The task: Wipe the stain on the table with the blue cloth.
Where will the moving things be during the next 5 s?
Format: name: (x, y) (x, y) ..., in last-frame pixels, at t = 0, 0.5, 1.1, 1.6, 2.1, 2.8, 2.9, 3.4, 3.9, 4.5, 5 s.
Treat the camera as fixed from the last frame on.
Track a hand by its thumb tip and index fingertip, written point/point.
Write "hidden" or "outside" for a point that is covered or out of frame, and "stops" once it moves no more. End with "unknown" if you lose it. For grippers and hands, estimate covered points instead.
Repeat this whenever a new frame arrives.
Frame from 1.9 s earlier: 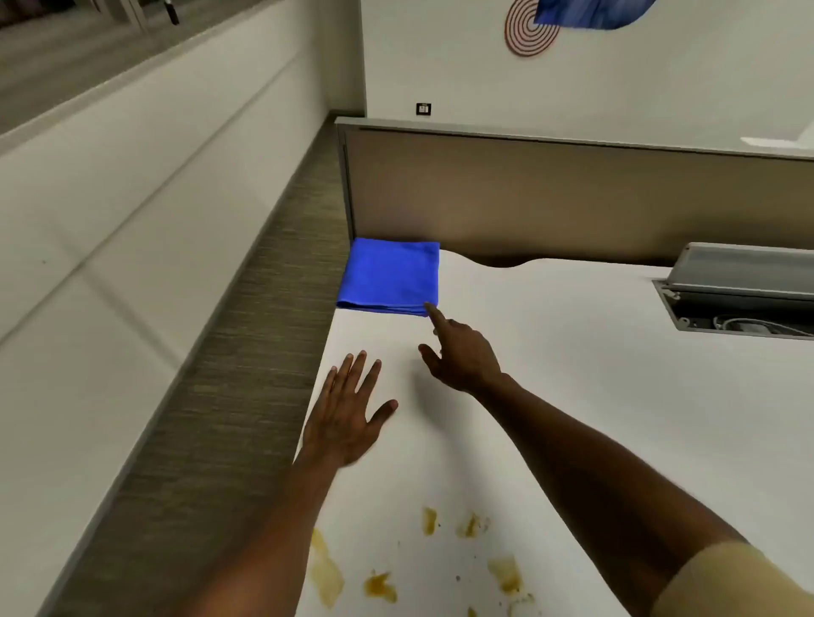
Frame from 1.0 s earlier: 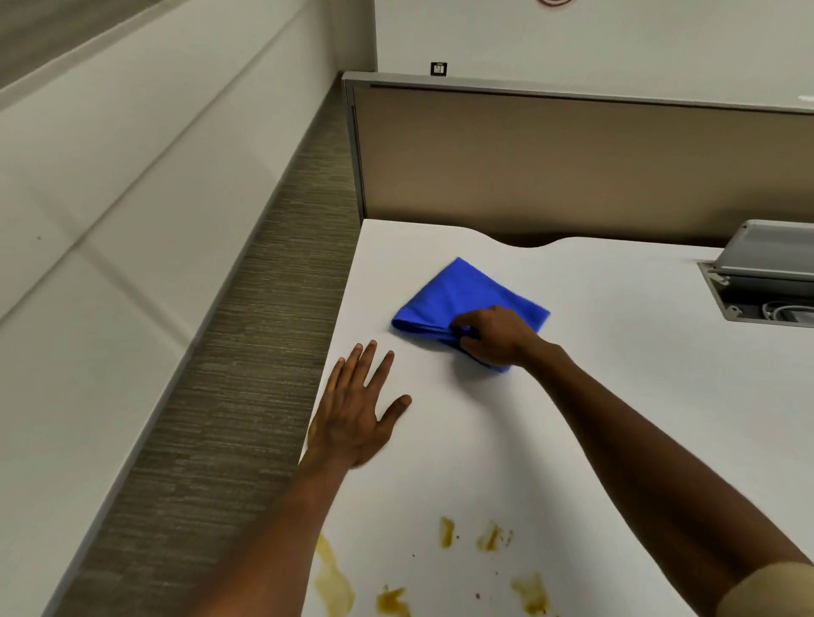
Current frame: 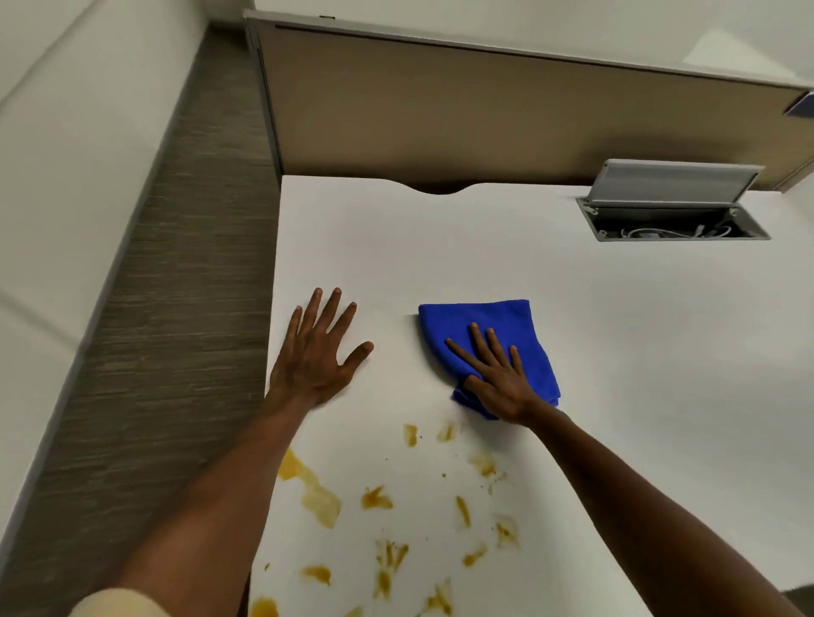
blue cloth: (490, 356) (518, 423) (508, 453) (450, 476) (466, 469) (445, 530) (462, 590) (448, 554) (445, 515) (441, 522) (465, 515)
left hand: (367, 344)/(352, 303) (378, 376)/(373, 321) (379, 387)/(379, 332) (379, 388)/(381, 333) stops
right hand: (467, 376)/(456, 341) (483, 434)/(482, 392) (475, 471)/(471, 422) (415, 489)/(413, 440) (414, 457)/(433, 410) (396, 531)/(409, 470) (407, 588)/(414, 516) (399, 550)/(413, 488) (401, 487)/(421, 437) (400, 493)/(419, 442) (423, 487)/(436, 439)

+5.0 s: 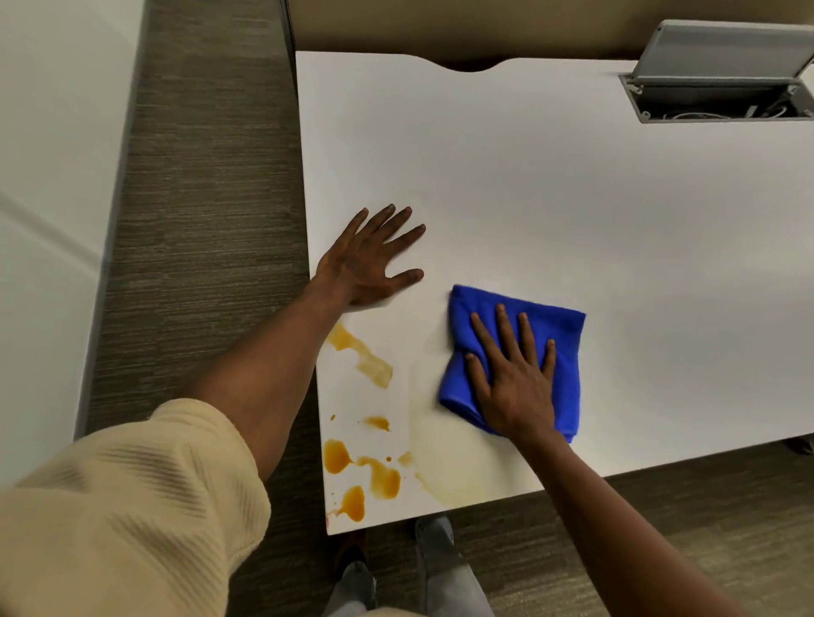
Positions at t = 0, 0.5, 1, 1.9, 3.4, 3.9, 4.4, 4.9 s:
blue cloth: (515, 365) (499, 398) (481, 436) (435, 371) (464, 396) (448, 389) (482, 322) (477, 413)
left hand: (418, 270)/(419, 222) (418, 269)/(418, 223) (411, 280)/(413, 234) (389, 271)/(409, 242) (387, 269)/(406, 238) (387, 266)/(403, 226) (390, 255)/(402, 224) (390, 255)/(401, 221)
right hand: (467, 354)/(477, 315) (461, 403)/(459, 358) (447, 441)/(446, 391) (387, 370)/(395, 322) (430, 396)/(427, 351) (399, 405)/(409, 347) (421, 301)/(463, 270) (426, 433)/(435, 370)

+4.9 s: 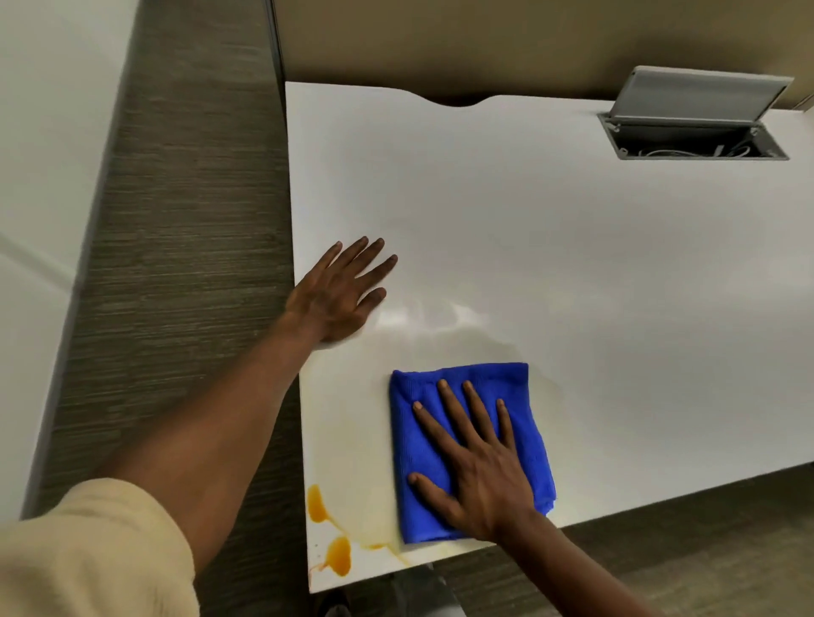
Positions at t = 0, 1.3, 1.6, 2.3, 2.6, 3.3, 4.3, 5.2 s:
blue cloth: (469, 452) (511, 326) (536, 442) (508, 305) (538, 459) (507, 285) (472, 262) (455, 293)
right hand: (416, 474)/(425, 406) (461, 331)/(478, 284) (486, 451)/(497, 393) (466, 313)/(479, 270) (488, 462)/(501, 406) (464, 292)/(479, 252) (429, 278)/(438, 233) (405, 300)/(419, 253)

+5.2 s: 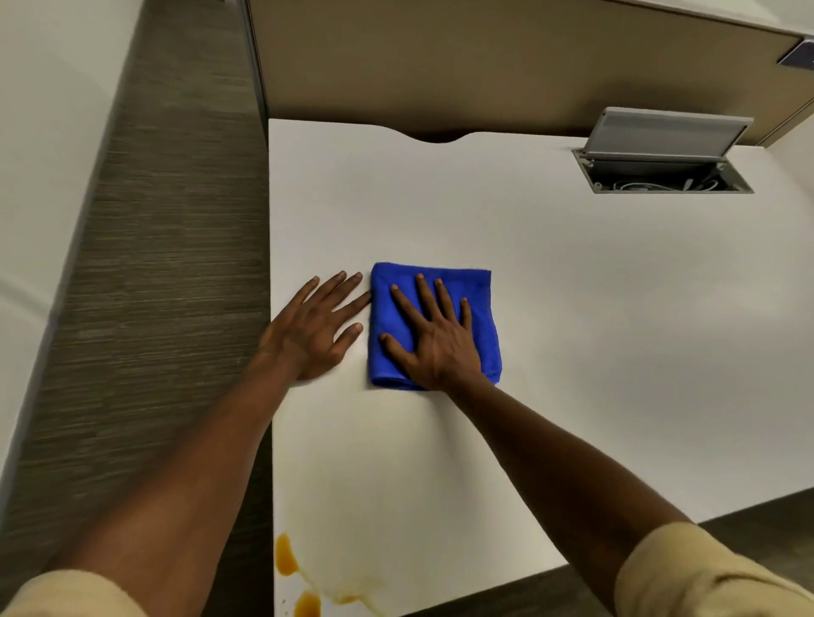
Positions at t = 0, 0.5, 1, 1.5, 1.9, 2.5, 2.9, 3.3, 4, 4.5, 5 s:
blue cloth: (434, 327) (509, 355) (500, 411) (433, 398) (500, 380) (519, 368) (416, 424) (496, 388) (482, 363) (458, 392) (365, 408)
right hand: (383, 335)/(397, 287) (462, 365)/(479, 322) (454, 424)/(458, 372) (403, 411)/(402, 375) (449, 367)/(462, 336) (480, 358)/(490, 328) (367, 448)/(381, 388) (438, 366)/(478, 333) (431, 342)/(472, 316) (414, 389)/(431, 341) (310, 398)/(337, 352)

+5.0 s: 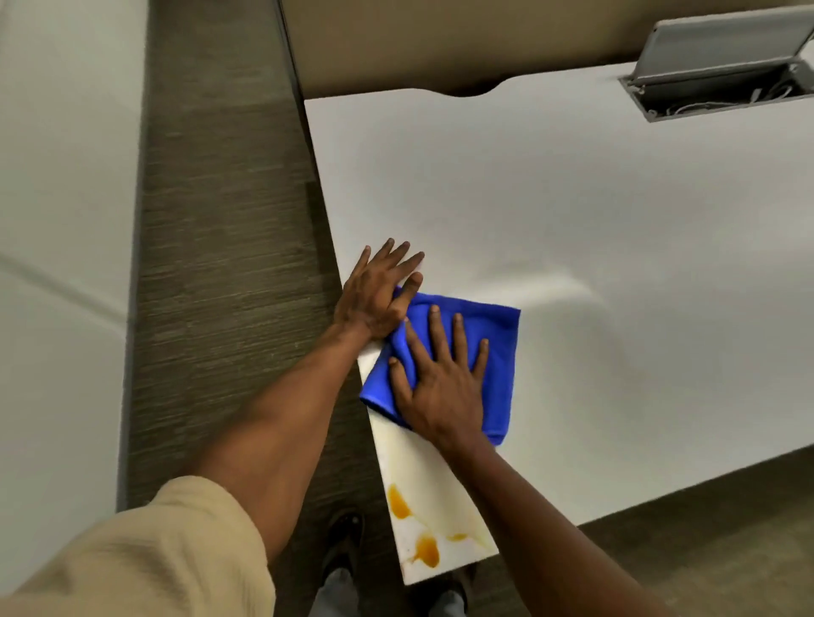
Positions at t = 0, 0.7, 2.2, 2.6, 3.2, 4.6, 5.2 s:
blue cloth: (445, 368) (438, 393) (500, 420) (506, 395) (551, 417) (554, 481) (513, 516)
left hand: (417, 275)/(420, 254) (418, 281)/(420, 254) (428, 287)/(421, 247) (430, 290)/(422, 251) (431, 292)/(422, 251) (444, 327)/(459, 283) (443, 332)/(458, 288)
right hand: (393, 363)/(411, 318) (387, 373)/(421, 332) (453, 423)/(472, 372) (456, 364)/(504, 339) (490, 389)/(541, 360) (482, 467)/(535, 413) (455, 530)/(496, 449)

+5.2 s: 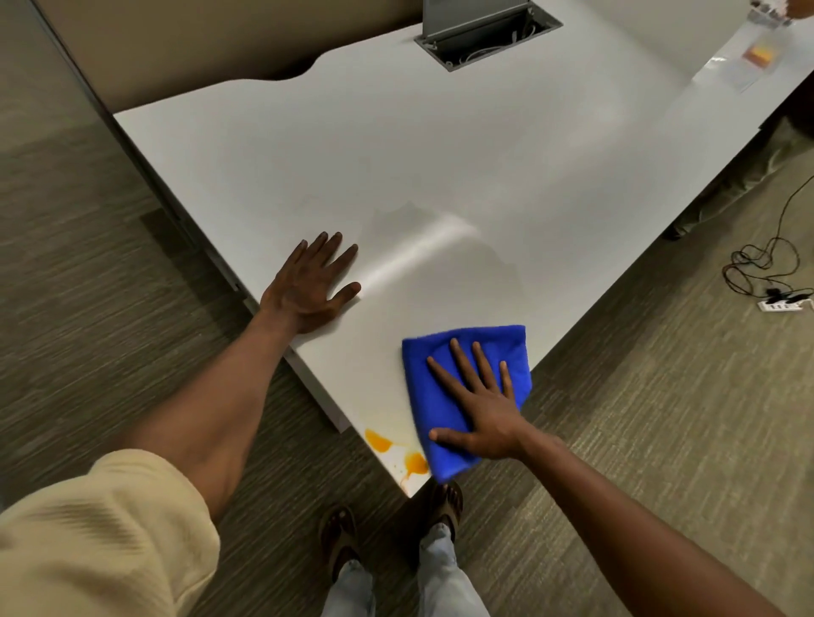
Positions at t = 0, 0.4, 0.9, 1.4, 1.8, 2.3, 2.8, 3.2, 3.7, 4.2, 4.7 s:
blue cloth: (466, 397) (463, 365) (473, 338) (522, 312) (499, 361) (492, 266) (467, 325) (456, 249) (427, 234) (443, 287) (477, 329)
right hand: (429, 431)/(434, 356) (411, 388)/(426, 326) (415, 359)/(430, 305) (483, 316)/(495, 279) (474, 377)/(472, 333) (447, 265)/(456, 231) (440, 348)/(431, 304) (410, 243)/(435, 212) (392, 234)/(406, 201) (395, 287)/(418, 251) (422, 331)/(447, 293)

